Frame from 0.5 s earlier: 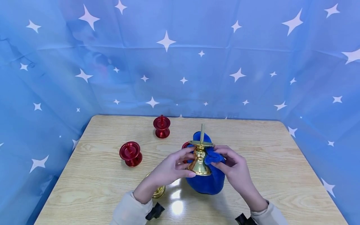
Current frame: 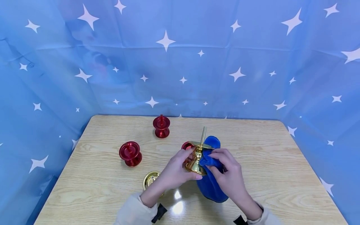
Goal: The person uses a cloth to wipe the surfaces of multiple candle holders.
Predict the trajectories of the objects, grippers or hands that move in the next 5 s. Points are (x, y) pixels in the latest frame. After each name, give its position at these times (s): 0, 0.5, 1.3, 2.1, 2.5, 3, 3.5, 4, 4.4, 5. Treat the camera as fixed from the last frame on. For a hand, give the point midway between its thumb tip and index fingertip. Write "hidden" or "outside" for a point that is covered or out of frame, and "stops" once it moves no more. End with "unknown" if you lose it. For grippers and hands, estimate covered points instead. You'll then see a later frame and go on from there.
gold candle holder: (197, 156) (199, 156) (197, 156) (196, 157) (197, 157) (200, 160) (197, 154) (199, 161) (198, 165) (165, 139)
blue cloth: (212, 174) (211, 171) (209, 172) (209, 172) (210, 172) (212, 171) (212, 172) (212, 174) (214, 175) (225, 168)
left hand: (204, 162) (201, 160) (198, 160) (199, 160) (202, 161) (201, 162) (200, 159) (198, 157) (197, 153) (166, 135)
right hand: (212, 162) (216, 160) (214, 160) (212, 161) (213, 161) (216, 163) (216, 162) (217, 164) (217, 167) (238, 159)

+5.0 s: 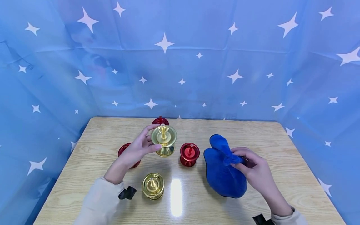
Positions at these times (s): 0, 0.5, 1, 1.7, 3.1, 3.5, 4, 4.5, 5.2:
gold candle holder: (164, 140) (159, 150) (159, 153) stops
red candle holder: (160, 122) (160, 122) (160, 122) (160, 122) (151, 132) (154, 124) (173, 133) (196, 148) (195, 152)
blue cloth: (224, 169) (226, 174) (225, 175) (224, 175) (223, 176) (226, 172) (227, 164) (222, 149) (212, 156)
left hand: (165, 136) (161, 146) (161, 150) (156, 143) (152, 128) (155, 122) (175, 130) (197, 146) (199, 150)
right hand: (237, 160) (237, 163) (236, 165) (235, 166) (232, 166) (236, 163) (241, 155) (237, 143) (213, 153)

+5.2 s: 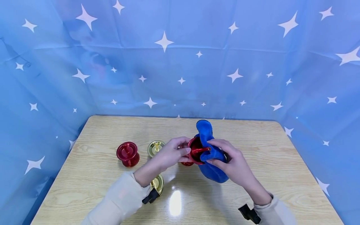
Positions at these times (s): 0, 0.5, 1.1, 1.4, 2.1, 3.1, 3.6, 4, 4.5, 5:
red candle holder: (195, 151) (198, 154) (197, 155) (198, 155) (199, 155) (200, 158) (198, 161) (196, 163) (197, 166) (201, 158)
blue cloth: (212, 156) (212, 160) (210, 163) (211, 164) (213, 166) (217, 167) (212, 166) (213, 170) (219, 172) (216, 166)
left hand: (198, 149) (202, 151) (203, 151) (204, 151) (201, 153) (200, 153) (202, 154) (201, 155) stops
right hand: (213, 152) (210, 154) (208, 157) (208, 156) (211, 153) (214, 157) (211, 162) (208, 164) (213, 161) (221, 158)

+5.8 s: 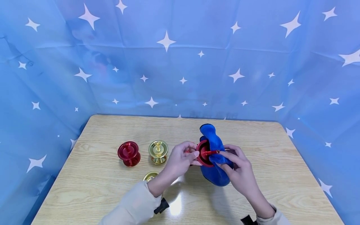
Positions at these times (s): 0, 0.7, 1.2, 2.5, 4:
red candle holder: (203, 154) (205, 155) (203, 147) (201, 148) (196, 146)
blue cloth: (215, 160) (216, 159) (211, 161) (212, 148) (211, 158)
left hand: (204, 152) (204, 152) (202, 145) (202, 143) (196, 144)
right hand: (223, 159) (220, 153) (218, 149) (219, 148) (213, 149)

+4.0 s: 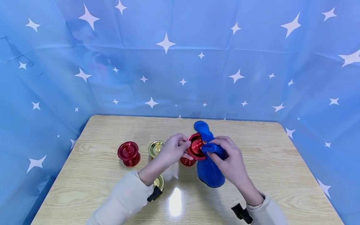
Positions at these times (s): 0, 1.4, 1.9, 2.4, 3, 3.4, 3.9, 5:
blue cloth: (210, 159) (209, 165) (208, 165) (209, 167) (210, 165) (214, 162) (209, 163) (208, 167)
left hand: (196, 144) (195, 136) (201, 143) (200, 142) (205, 146) (204, 146) (202, 148) (202, 150)
right hand: (213, 149) (215, 153) (217, 150) (218, 147) (219, 146) (221, 144) (213, 150) (216, 151)

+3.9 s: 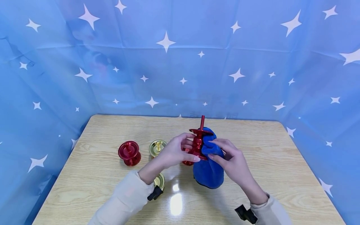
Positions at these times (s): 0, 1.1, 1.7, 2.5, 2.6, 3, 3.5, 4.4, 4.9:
blue cloth: (209, 162) (208, 166) (209, 166) (205, 167) (205, 168) (213, 165) (202, 169) (203, 170) (209, 168)

